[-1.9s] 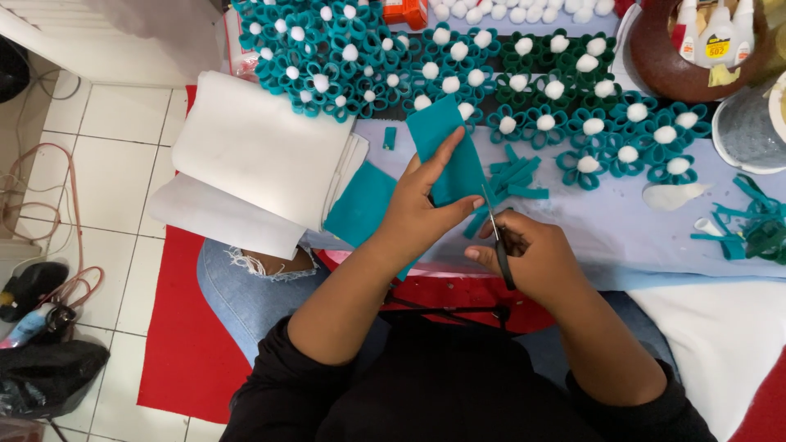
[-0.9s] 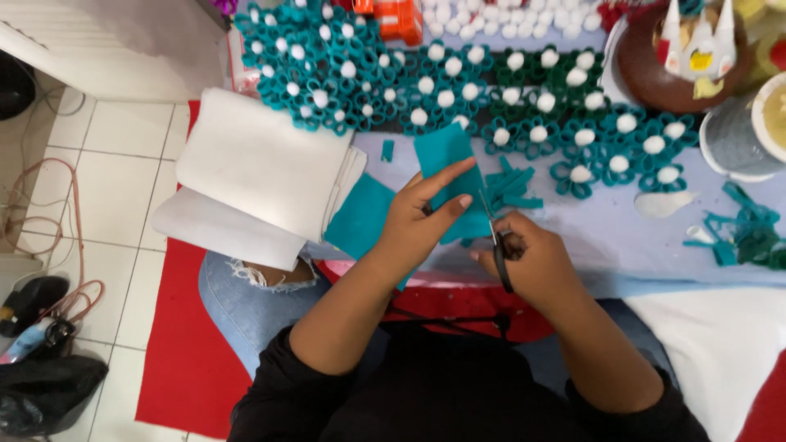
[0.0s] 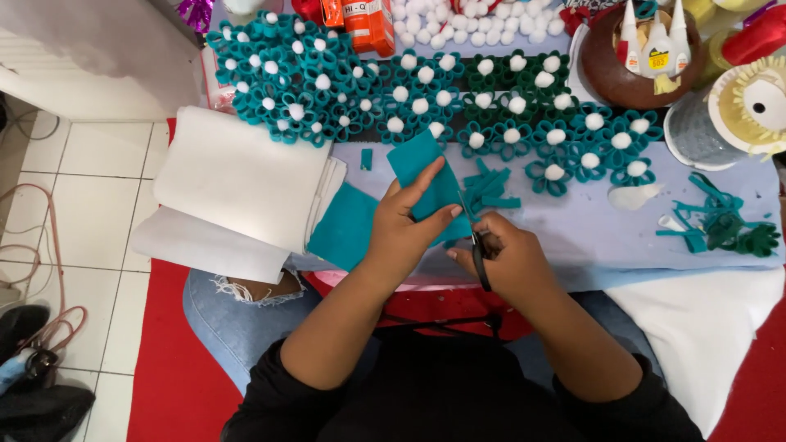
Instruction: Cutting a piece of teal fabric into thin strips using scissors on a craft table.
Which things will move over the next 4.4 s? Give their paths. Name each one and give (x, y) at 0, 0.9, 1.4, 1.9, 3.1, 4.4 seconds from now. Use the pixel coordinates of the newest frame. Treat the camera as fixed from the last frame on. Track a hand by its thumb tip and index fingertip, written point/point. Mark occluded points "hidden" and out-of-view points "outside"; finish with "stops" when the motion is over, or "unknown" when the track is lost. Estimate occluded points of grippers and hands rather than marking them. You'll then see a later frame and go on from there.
rectangular teal fabric piece: (431, 187) (438, 193) (437, 193) (444, 196) (434, 209) (446, 220)
left hand: (454, 208)/(436, 156) (464, 218)/(447, 164) (463, 221)/(446, 165) (471, 227)/(457, 171) (452, 211)/(439, 167) (466, 220)/(448, 164)
right hand: (455, 251)/(473, 239) (461, 253)/(477, 191) (468, 254)/(473, 206) (466, 254)/(478, 207) (465, 259)/(472, 239) (463, 254)/(473, 241)

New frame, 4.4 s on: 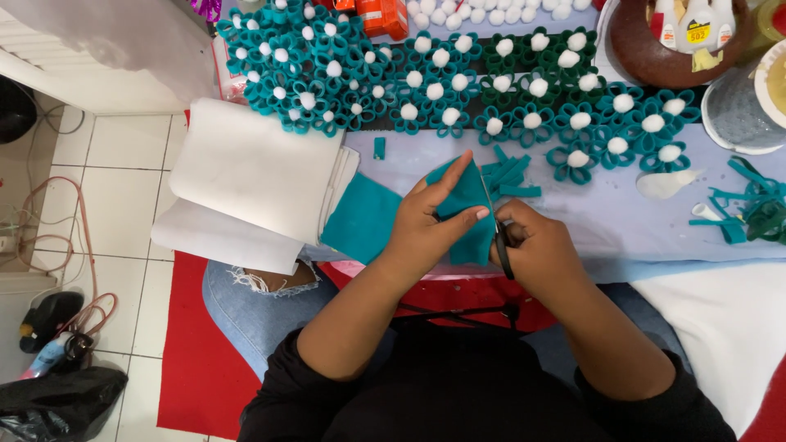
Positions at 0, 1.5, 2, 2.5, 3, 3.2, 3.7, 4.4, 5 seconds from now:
black-handled scissors: (497, 231) (516, 219) (535, 206) (508, 210) outside outside (532, 195) (552, 185) (523, 201)
rectangular teal fabric piece: (464, 209) (461, 207) (445, 200) (440, 200) (447, 202) (445, 202) (472, 230) (478, 193) (455, 198)
thin teal fabric strip: hidden hidden hidden (515, 170) outside hidden hidden hidden hidden
left hand: (485, 209)/(466, 150) (480, 208)/(470, 153) (446, 186)/(458, 162) (436, 186)/(451, 166) (442, 184)/(458, 169) (441, 191)/(455, 162) (480, 233)/(465, 151) (429, 172)/(439, 153) (438, 181)/(441, 162)
right hand: (481, 244)/(492, 230) (496, 230)/(504, 216) (514, 216)/(528, 196) (501, 215)/(514, 200) outside outside (485, 200)/(501, 160) (520, 200)/(530, 172) (496, 221)/(500, 197)

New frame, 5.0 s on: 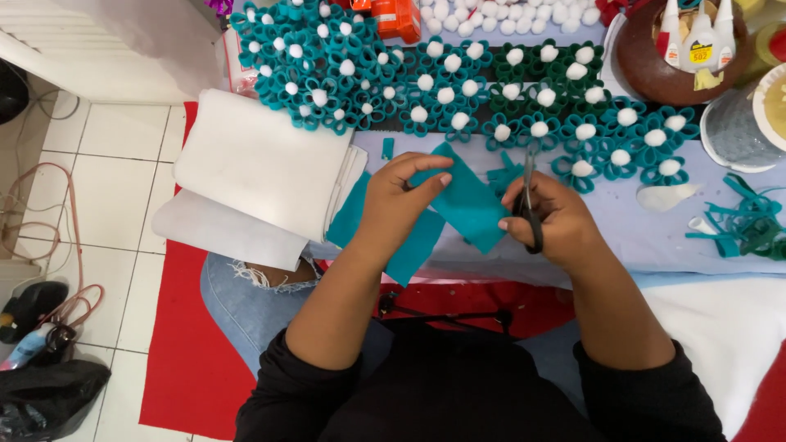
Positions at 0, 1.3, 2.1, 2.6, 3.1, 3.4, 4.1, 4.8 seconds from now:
black-handled scissors: (527, 204) (569, 184) (504, 224) (508, 224) (511, 226) (529, 215) (555, 192) (536, 203)
rectangular teal fabric piece: (462, 198) (481, 200) (438, 172) (459, 174) (472, 186) (469, 188) (475, 197) (458, 173)
left hand: (447, 180)/(450, 161) (474, 224)/(460, 128) (458, 190)/(429, 129) (474, 213)/(448, 135) (479, 214)/(470, 151) (473, 202)/(458, 140) (440, 178)/(437, 142) (457, 206)/(445, 135)
right hand: (499, 222)/(505, 199) (522, 188)/(544, 169) (474, 236)/(487, 222) (478, 234)/(492, 220) (485, 236)/(501, 221) (498, 235)/(499, 207) (516, 208)/(533, 183) (499, 204)/(519, 193)

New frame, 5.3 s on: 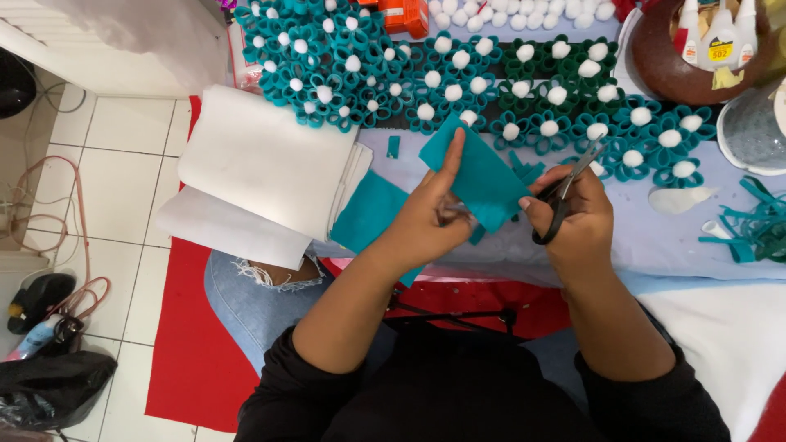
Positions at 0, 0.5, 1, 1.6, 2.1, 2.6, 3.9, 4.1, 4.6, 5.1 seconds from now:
black-handled scissors: (562, 193) (538, 203) (573, 193) (567, 208) (579, 188) (528, 237) (502, 214) (503, 215) (500, 209) (510, 210)
rectangular teal fabric piece: (475, 173) (465, 164) (469, 165) (500, 249) (499, 243) (458, 195) (470, 194) (471, 195) (469, 192) (481, 200)
left hand: (462, 222)/(457, 133) (475, 209)/(435, 133) (453, 185)/(426, 129) (470, 224)/(494, 182) (501, 235)/(527, 188) (473, 192)/(476, 169) (486, 209)/(472, 154) (488, 210)/(473, 154) (490, 206)/(474, 149) (495, 217)/(486, 163)
right hand: (522, 193)/(545, 182) (496, 213)/(519, 197) (524, 190)/(550, 183) (526, 233)/(538, 203) (535, 198)/(556, 177) (490, 272)/(499, 201) (479, 231)/(500, 204) (478, 230)/(501, 205) (478, 226)/(500, 203) (483, 221)/(505, 198)

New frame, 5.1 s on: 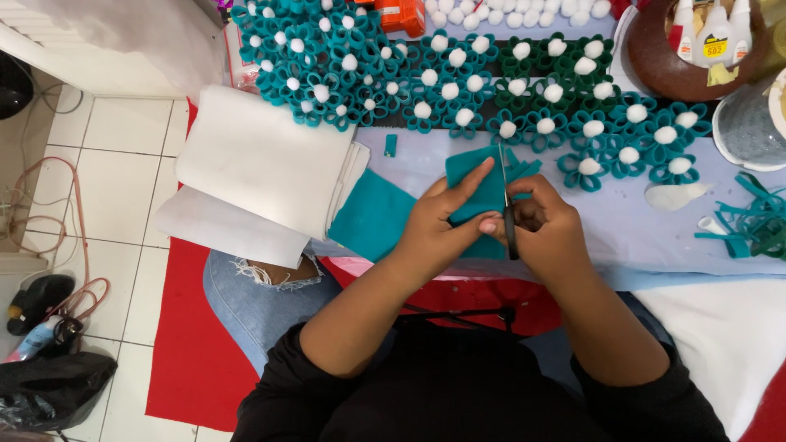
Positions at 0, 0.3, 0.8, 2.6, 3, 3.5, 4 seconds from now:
black-handled scissors: (507, 209) (507, 206) (503, 202) hidden (538, 213) (506, 215) (520, 209)
rectangular teal fabric piece: (478, 199) (478, 198) (475, 194) (452, 183) (441, 173) (446, 172) (467, 182)
left hand: (493, 216)/(483, 162) (492, 215)/(483, 162) (486, 213)/(476, 164) (440, 177)/(443, 133) (461, 184)/(434, 129) (449, 188)/(434, 124) (460, 197)/(446, 127)

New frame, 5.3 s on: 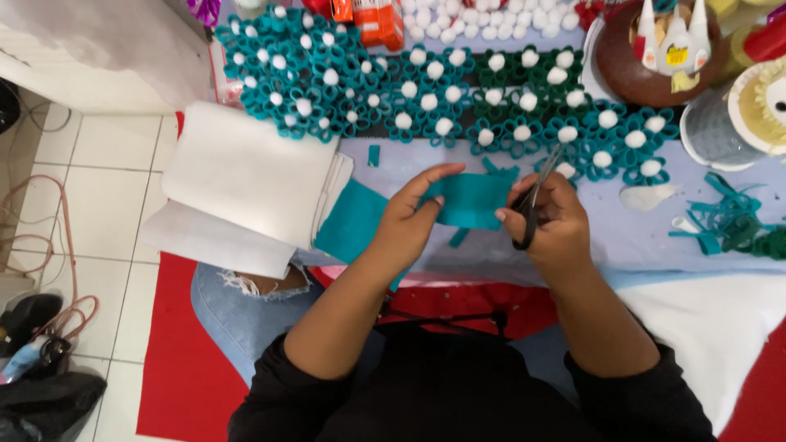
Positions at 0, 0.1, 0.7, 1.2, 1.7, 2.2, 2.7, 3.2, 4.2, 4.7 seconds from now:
black-handled scissors: (533, 199) (535, 199) (502, 199) (521, 205) (537, 192) (488, 231) (484, 234) (482, 229) (485, 221) (489, 223)
rectangular teal fabric piece: (469, 200) (460, 197) (411, 183) (457, 210) (475, 207) (433, 178) (437, 182) (434, 181) (449, 191) (457, 196)
left hand: (440, 202)/(455, 163) (436, 193)/(445, 155) (398, 169)/(390, 136) (464, 201)/(463, 164) (474, 211)/(499, 215) (445, 190)/(430, 152) (455, 198)/(433, 153) (450, 196)/(429, 152) (463, 206)/(444, 161) (471, 213)/(456, 168)
right hand: (498, 208)/(521, 188) (499, 207)/(520, 184) (502, 208)/(502, 174) (479, 217)/(498, 190) (497, 200)/(517, 183) (464, 248)/(478, 227) (460, 250)/(472, 233) (458, 244)/(472, 231) (462, 236)/(475, 223) (456, 238)/(486, 173)

